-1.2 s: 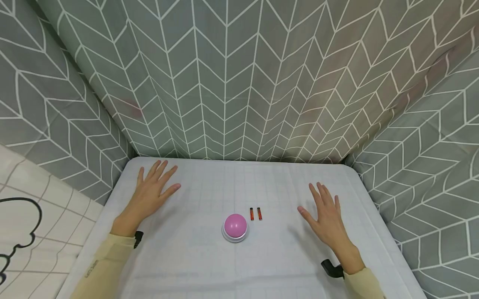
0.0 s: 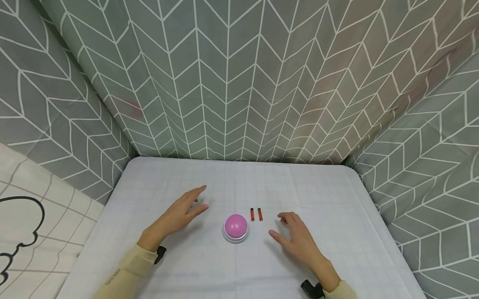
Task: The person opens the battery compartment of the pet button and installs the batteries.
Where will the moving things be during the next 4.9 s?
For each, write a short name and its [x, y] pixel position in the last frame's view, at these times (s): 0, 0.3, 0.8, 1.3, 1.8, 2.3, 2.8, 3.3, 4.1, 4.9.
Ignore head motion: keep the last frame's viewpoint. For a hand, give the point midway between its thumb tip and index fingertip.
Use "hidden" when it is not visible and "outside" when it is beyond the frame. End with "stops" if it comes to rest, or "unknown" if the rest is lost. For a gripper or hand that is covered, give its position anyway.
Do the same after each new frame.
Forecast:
left hand: [204, 198] [215, 208] [227, 223] [231, 229] [230, 233] [233, 232] [233, 233] [234, 234] [234, 235] [236, 229]
right hand: [273, 227] [261, 233] [248, 236] [244, 237] [242, 237] [242, 238] [243, 238] [243, 239] [245, 241] [250, 235]

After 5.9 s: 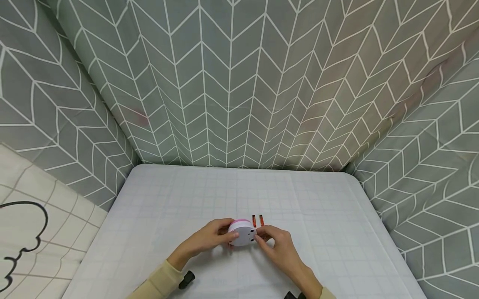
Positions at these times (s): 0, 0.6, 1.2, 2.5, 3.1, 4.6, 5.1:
pink and white pet button: [242, 233] [240, 236] [241, 238] [242, 242] stops
left hand: [239, 235] [238, 236] [237, 240] [239, 242] stops
right hand: [253, 239] [252, 238] [244, 237] [243, 248] stops

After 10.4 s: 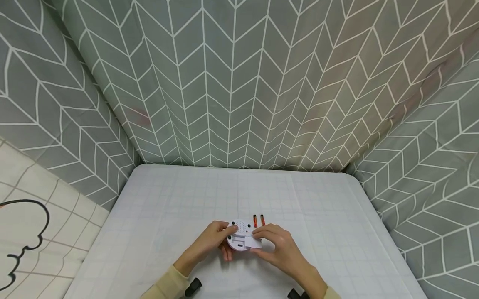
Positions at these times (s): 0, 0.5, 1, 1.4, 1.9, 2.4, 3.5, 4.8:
white battery cover: [253, 243] [260, 244] [263, 249] stops
right hand: [251, 248] [258, 249] [261, 254] [261, 255] [265, 226] [261, 221] [267, 229] [261, 228]

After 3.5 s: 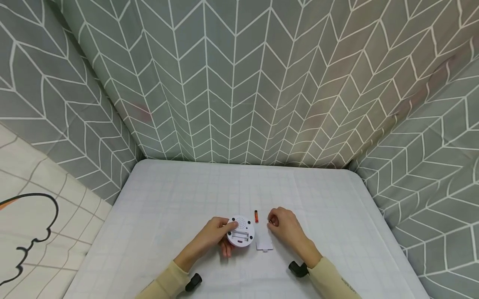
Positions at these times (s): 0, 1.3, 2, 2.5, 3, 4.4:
orange and black battery: [272, 221] [260, 223] [247, 233] [241, 233] stops
right hand: [268, 225] [262, 224] [249, 236] [246, 239] stops

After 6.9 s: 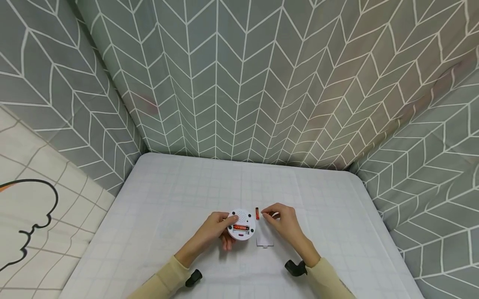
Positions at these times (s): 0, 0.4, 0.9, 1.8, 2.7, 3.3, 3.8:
orange and black battery: [257, 213] [257, 213] [257, 212] [260, 213] [258, 216] [253, 218] [245, 225]
right hand: [262, 216] [257, 215] [254, 215] [257, 217] [255, 220] [249, 220] [241, 227]

